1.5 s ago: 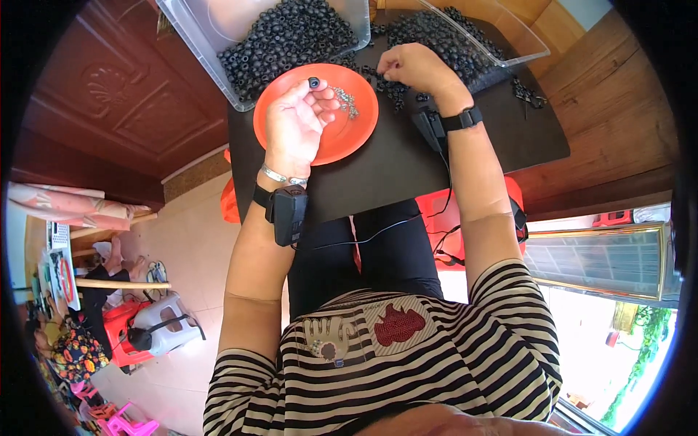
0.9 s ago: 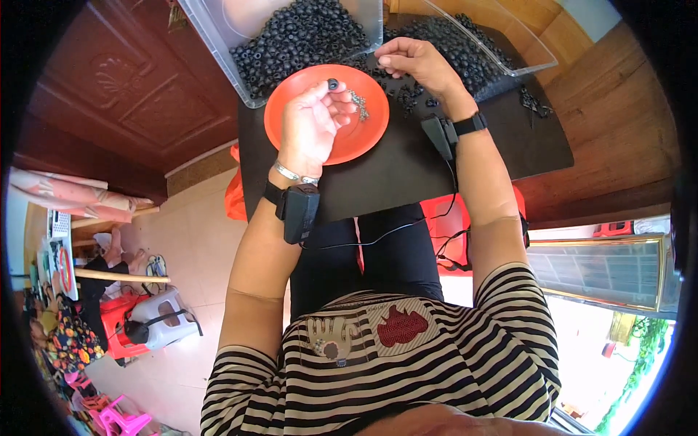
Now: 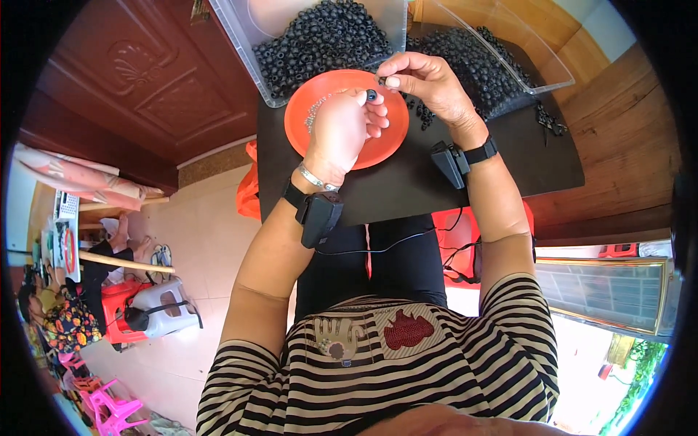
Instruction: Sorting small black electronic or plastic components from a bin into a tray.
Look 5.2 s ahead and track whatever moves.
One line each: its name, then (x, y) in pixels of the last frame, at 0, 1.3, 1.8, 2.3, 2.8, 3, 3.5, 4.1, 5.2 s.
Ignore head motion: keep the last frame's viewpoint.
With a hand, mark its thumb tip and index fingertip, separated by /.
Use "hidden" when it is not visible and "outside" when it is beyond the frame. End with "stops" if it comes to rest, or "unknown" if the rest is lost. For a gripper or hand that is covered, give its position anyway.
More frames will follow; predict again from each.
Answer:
black plastic barrel housing: (371, 95) (365, 93) (363, 93) (465, 28) (499, 38) hidden hidden hidden hidden
small black plastic plunger: (383, 81) (366, 88) (369, 92) hidden hidden hidden hidden hidden hidden
left hand: (359, 94)/(374, 101) (351, 91)/(368, 92) (350, 91)/(365, 92) (343, 89)/(368, 95) (344, 91)/(368, 100) (346, 90)/(370, 101) stops
right hand: (390, 81)/(382, 73) (369, 105)/(371, 83) (368, 100)/(367, 86) (460, 33)/(469, 22) (492, 37)/(504, 30) (479, 29)/(488, 19) (406, 96)/(407, 87) (404, 76)/(408, 67) (369, 102)/(365, 79)

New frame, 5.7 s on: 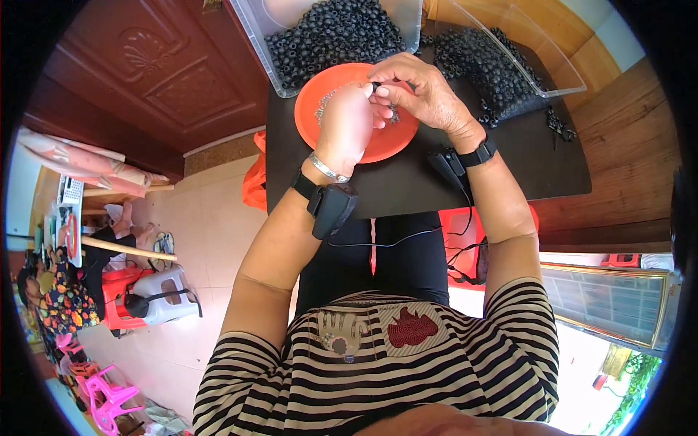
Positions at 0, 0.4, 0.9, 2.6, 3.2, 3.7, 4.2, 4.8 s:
black plastic barrel housing: (375, 86) (348, 76) (335, 75) (335, 74) (369, 86) (377, 92) (362, 82) (364, 85)
tiny metal spring: hidden hidden hidden (369, 89) (379, 72) (376, 84) hidden hidden
left hand: (365, 87)/(378, 90) (339, 77)/(353, 79) (328, 75)/(341, 77) (330, 74)/(343, 77) (360, 85)/(375, 91) (369, 91)/(381, 93) (352, 82)/(368, 86) (355, 86)/(370, 90)
right hand: (381, 91)/(380, 80) (398, 83)/(395, 77) (386, 105)/(383, 100) (379, 93)/(376, 90) (385, 76)/(378, 68) (382, 88)/(381, 80) (406, 64)/(405, 54) (414, 79)/(418, 73)

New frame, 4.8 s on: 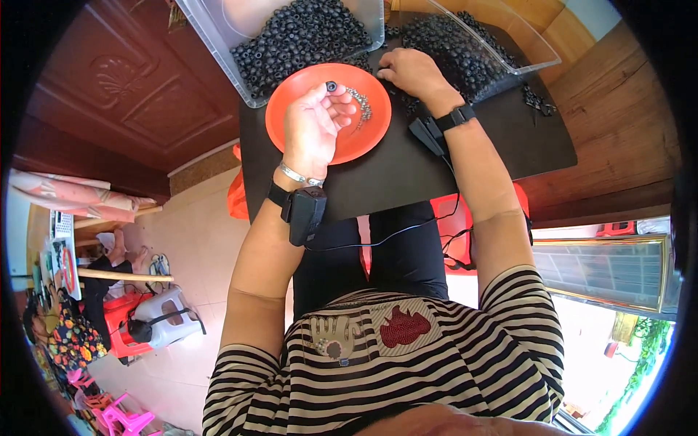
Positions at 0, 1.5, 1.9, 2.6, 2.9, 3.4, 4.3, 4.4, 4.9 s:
black plastic barrel housing: (330, 86) hidden (344, 84) (349, 86) (349, 87) (348, 90) (342, 83) stops
right hand: (383, 73)/(386, 66) (350, 75)/(342, 73) (358, 69)/(350, 69) (358, 74)/(348, 75) (357, 74)/(348, 75) (358, 78)/(351, 76) (343, 95)/(341, 73) (343, 93)/(343, 72) (341, 98)/(344, 74)

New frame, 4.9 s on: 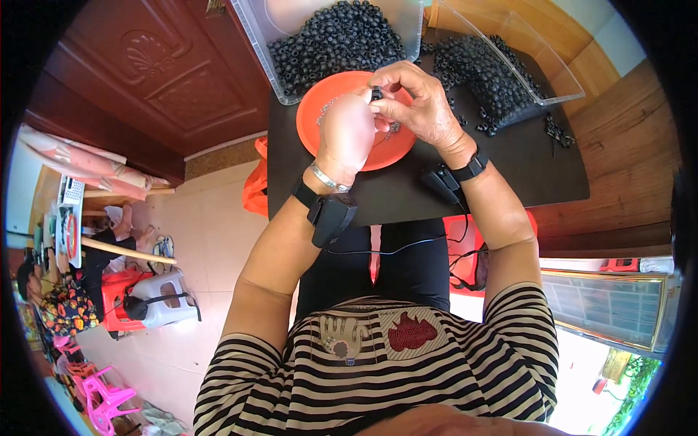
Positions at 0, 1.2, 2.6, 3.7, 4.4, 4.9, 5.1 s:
black plastic barrel housing: hidden hidden hidden hidden hidden (423, 72) (392, 86)
right hand: (375, 108)/(381, 85) (373, 104)/(381, 89) (431, 87)/(427, 79) (430, 94)/(430, 91) (454, 86)/(455, 80) (430, 81)/(431, 70) (399, 95)/(396, 82)

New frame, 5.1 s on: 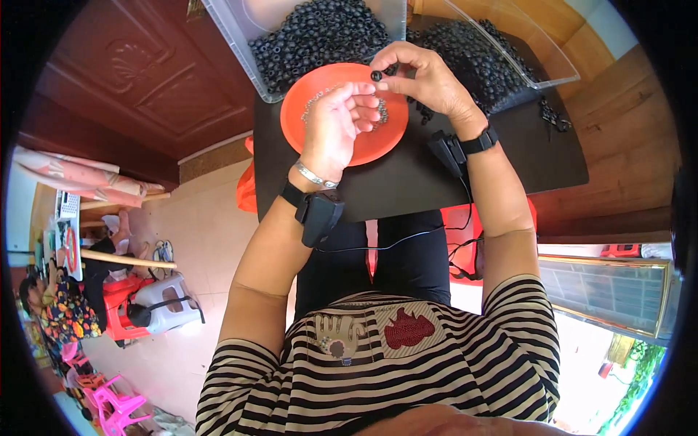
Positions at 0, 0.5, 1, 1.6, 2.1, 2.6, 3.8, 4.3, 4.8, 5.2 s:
black plastic barrel housing: (376, 75) (367, 87) (364, 88) (349, 80) (336, 79) (359, 87) (339, 81) (345, 83) (354, 86) (363, 88)
small black plastic plunger: hidden hidden hidden hidden hidden hidden hidden hidden (394, 61) (373, 73)
left hand: (345, 83)/(368, 92) (356, 87)/(371, 90) (353, 85)/(369, 87) (338, 79)/(353, 81) (325, 79)/(342, 81) (348, 86)/(365, 90) (332, 79)/(349, 86) (333, 80)/(349, 86) (341, 83)/(358, 89) (351, 86)/(369, 93)
right hand: (385, 84)/(380, 71) (374, 96)/(370, 81) (369, 97)/(364, 81) (374, 89)/(371, 78) (377, 127)/(374, 121) (374, 68)/(367, 68) (419, 38)/(416, 36) (418, 67)/(421, 65) (401, 60)/(391, 56) (378, 70)/(369, 70)

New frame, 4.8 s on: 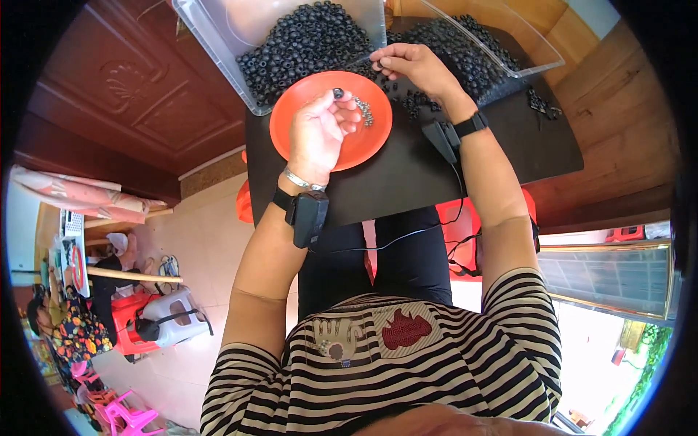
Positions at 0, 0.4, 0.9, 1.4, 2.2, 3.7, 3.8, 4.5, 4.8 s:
black plastic barrel housing: (338, 94) (347, 94) (347, 96) (342, 95) (342, 91) (343, 93) (343, 93) (339, 98) (380, 60)
small black plastic plunger: (377, 65) (355, 80) (346, 89) (341, 88) (347, 89) (346, 87) (346, 87) hidden hidden
right hand: (384, 64)/(375, 61) (359, 75)/(351, 77) (349, 88)/(348, 87) (347, 91)/(348, 85) (349, 99)/(345, 80) (348, 103)/(350, 85) (348, 104)/(349, 86) (346, 110)/(355, 101) (342, 112)/(352, 103)

